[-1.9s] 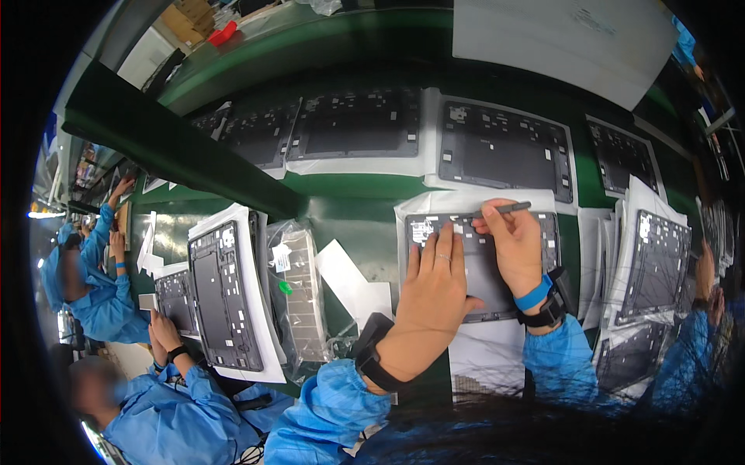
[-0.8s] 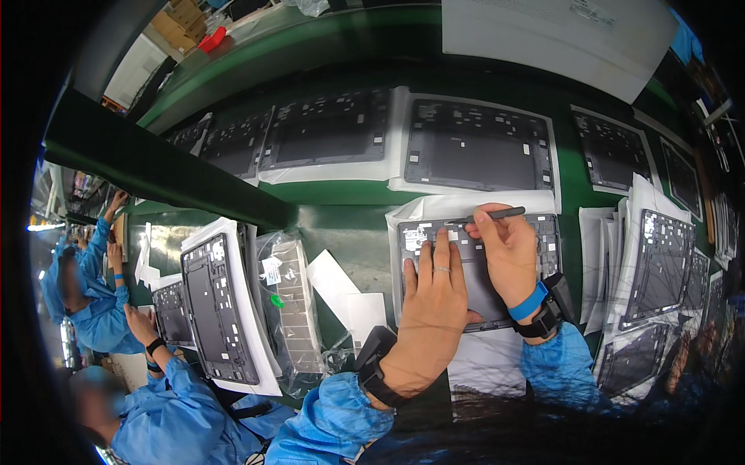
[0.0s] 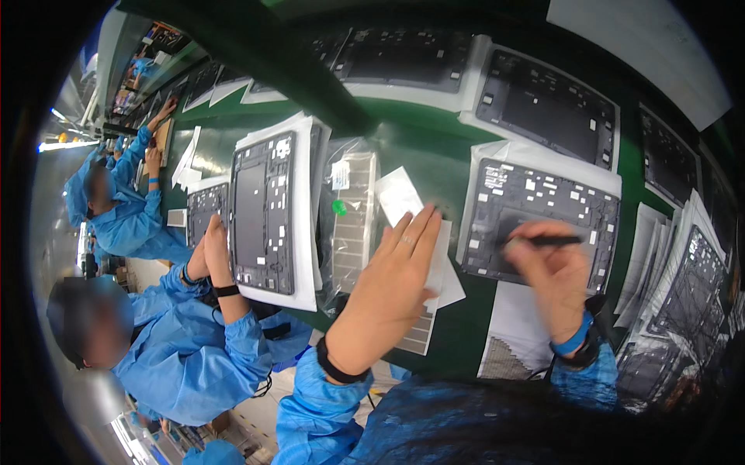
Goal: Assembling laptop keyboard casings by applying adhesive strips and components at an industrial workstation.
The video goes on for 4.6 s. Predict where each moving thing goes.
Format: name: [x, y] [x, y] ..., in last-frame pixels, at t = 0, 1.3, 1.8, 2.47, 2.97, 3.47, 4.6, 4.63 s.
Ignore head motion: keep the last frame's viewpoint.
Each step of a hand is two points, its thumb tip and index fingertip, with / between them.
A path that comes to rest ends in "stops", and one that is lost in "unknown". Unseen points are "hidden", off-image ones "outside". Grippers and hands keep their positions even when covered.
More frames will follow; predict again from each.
black tweezers: [545, 241] [631, 252] [627, 247] [637, 256] [615, 257] [624, 248] [601, 259] [603, 258]
dark casing on white protective sheet: [540, 227] [540, 227] [540, 227] [540, 227] [539, 230] [553, 204] [549, 213] [551, 211]
dark casing on white protective sheet: [547, 107] [547, 107] [547, 107] [547, 107] [547, 107] [524, 78] [586, 99] [587, 98]
left hand: [441, 294]/[448, 212] [568, 310]/[589, 243] [572, 298]/[592, 237] [576, 286]/[599, 235] [401, 97]/[379, 91] [417, 96]/[394, 85] [485, 98]/[471, 80] [485, 97]/[473, 79]
right hand: [514, 248]/[522, 231] [622, 242]/[625, 240] [614, 239]/[621, 235] [627, 244]/[630, 239] [599, 257]/[613, 249] [611, 248]/[623, 237] [593, 255]/[603, 248] [594, 255]/[604, 248]

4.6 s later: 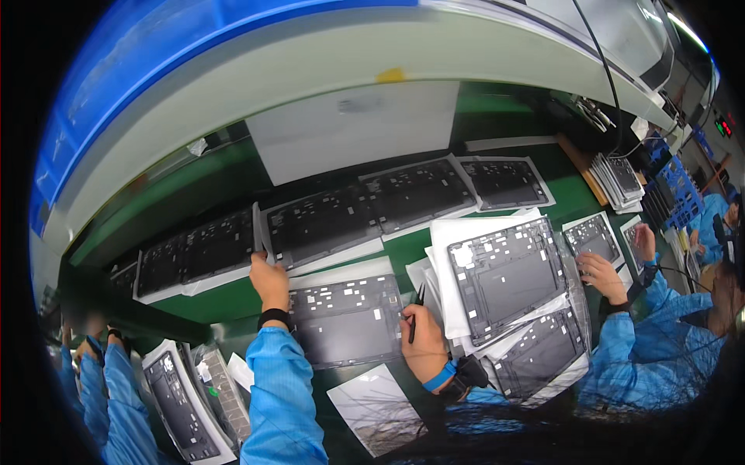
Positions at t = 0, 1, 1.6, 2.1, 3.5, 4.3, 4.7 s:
black tweezers: [413, 320] hidden hidden [370, 213] [410, 415] [344, 292] [341, 294]
dark casing on white protective sheet: [345, 321] [340, 310] [330, 224] [234, 256] stops
dark casing on white protective sheet: [321, 227] [351, 203] [259, 299] [324, 321] [344, 338] stops
left hand: [277, 263]/[263, 254] [303, 221]/[294, 224] [212, 343]/[215, 332] [283, 364]/[275, 353] [377, 440]/[361, 384] [360, 376]/[323, 332] [363, 378]/[325, 332]
right hand: [405, 323]/[408, 313] [394, 311]/[392, 293] [372, 237]/[370, 218] [349, 208]/[344, 205] [395, 423]/[397, 415] [326, 300]/[330, 299] [325, 301]/[328, 299]

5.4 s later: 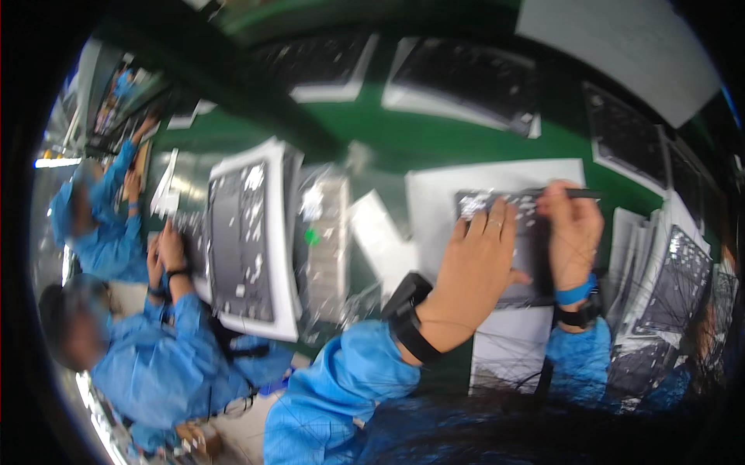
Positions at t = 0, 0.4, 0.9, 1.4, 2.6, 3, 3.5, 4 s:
black tweezers: [570, 193] [440, 314] [438, 313] [617, 252] [624, 274] [608, 240] [595, 202] [543, 124]
dark casing on white protective sheet: [524, 246] [524, 246] [524, 246] [524, 246] [524, 246] [524, 246] [510, 231] [481, 213]
dark casing on white protective sheet: [625, 137] [625, 137] [625, 137] [625, 137] [625, 137] [625, 137] [625, 137] [576, 113]
left hand: [518, 281]/[509, 208] [399, 318]/[413, 269] [401, 318]/[415, 267] [568, 304]/[581, 243] [572, 281]/[588, 239] [554, 257]/[546, 231] [437, 208]/[427, 212] [428, 198]/[432, 196]
right hand: [552, 186]/[546, 191] [424, 332]/[431, 319] [425, 327]/[430, 319] [609, 241]/[607, 240] [616, 259]/[619, 253] [598, 229]/[603, 215] [578, 218]/[593, 195] [536, 124]/[550, 122]

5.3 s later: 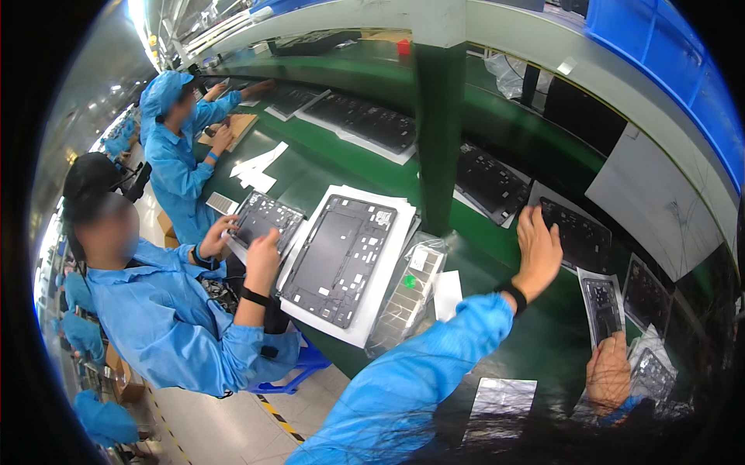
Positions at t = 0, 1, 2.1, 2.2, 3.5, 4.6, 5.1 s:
black tweezers: hidden [546, 403] [503, 433] [503, 433] [555, 298] [567, 361] [476, 368]
dark casing on white protective sheet: [573, 235] [535, 210] stops
dark casing on white protective sheet: [602, 309] [538, 326] stops
left hand: [557, 228]/[534, 204] [481, 342]/[491, 320] [461, 444]/[492, 404] [461, 444]/[492, 403] [514, 355]/[521, 304] [493, 354]/[515, 303] [436, 402]/[468, 338]
right hand: [598, 356]/[603, 350] [543, 417]/[552, 386] [484, 435]/[494, 429] [485, 435]/[494, 429] [543, 288]/[546, 293] [536, 355]/[545, 348] [463, 378]/[470, 371]

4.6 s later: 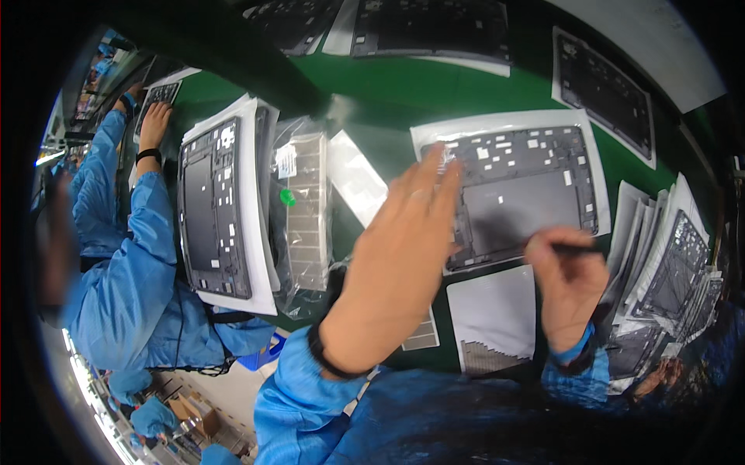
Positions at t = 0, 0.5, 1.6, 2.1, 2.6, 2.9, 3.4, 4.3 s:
black tweezers: [570, 248] [440, 277] [606, 176] [606, 175] [603, 174] [643, 181] hidden hidden
dark casing on white protective sheet: [512, 195] [512, 195] [512, 195] [512, 195] [512, 195] [508, 180] [513, 179] [514, 169]
dark casing on white protective sheet: [603, 93] [603, 93] [603, 93] [603, 93] [603, 93] [603, 93] [551, 66] [531, 61]
left hand: [452, 256]/[456, 172] [412, 327]/[413, 238] [556, 241]/[563, 172] [553, 242]/[564, 171] [554, 239]/[575, 169] [554, 250]/[570, 180] [561, 249]/[572, 176] [506, 228]/[529, 201]
right hand: [519, 246]/[531, 230] [426, 297]/[433, 283] [595, 163]/[594, 166] [594, 163]/[595, 166] [593, 162]/[592, 166] [630, 155]/[625, 149] [600, 118]/[610, 116] [589, 107]/[601, 101]

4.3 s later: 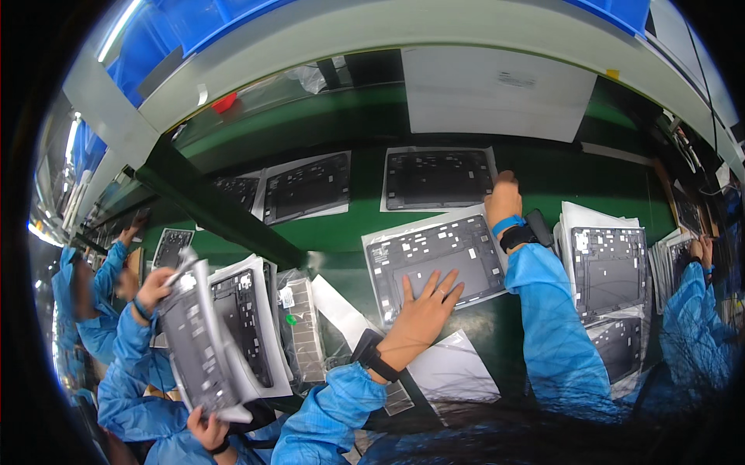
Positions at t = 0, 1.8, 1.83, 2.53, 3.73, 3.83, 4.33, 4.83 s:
black tweezers: hidden [534, 324] [533, 324] [480, 398] [495, 269] [475, 251] [463, 253] [454, 252]
dark casing on white protective sheet: [434, 267] [374, 204] stops
dark casing on white protective sheet: [440, 178] [446, 297] stops
left hand: [449, 310]/[460, 285] [393, 298]/[392, 293] [393, 299]/[390, 292] [446, 407]/[452, 388] [450, 335]/[428, 287] [455, 328]/[430, 277] [449, 321]/[431, 281] [451, 344]/[433, 282]
right hand: [496, 189]/[503, 180] [522, 319]/[526, 311] [521, 321]/[525, 311] [458, 408]/[456, 391] [480, 267]/[482, 266] [459, 249]/[464, 250] [445, 250]/[450, 252] [437, 250]/[443, 252]

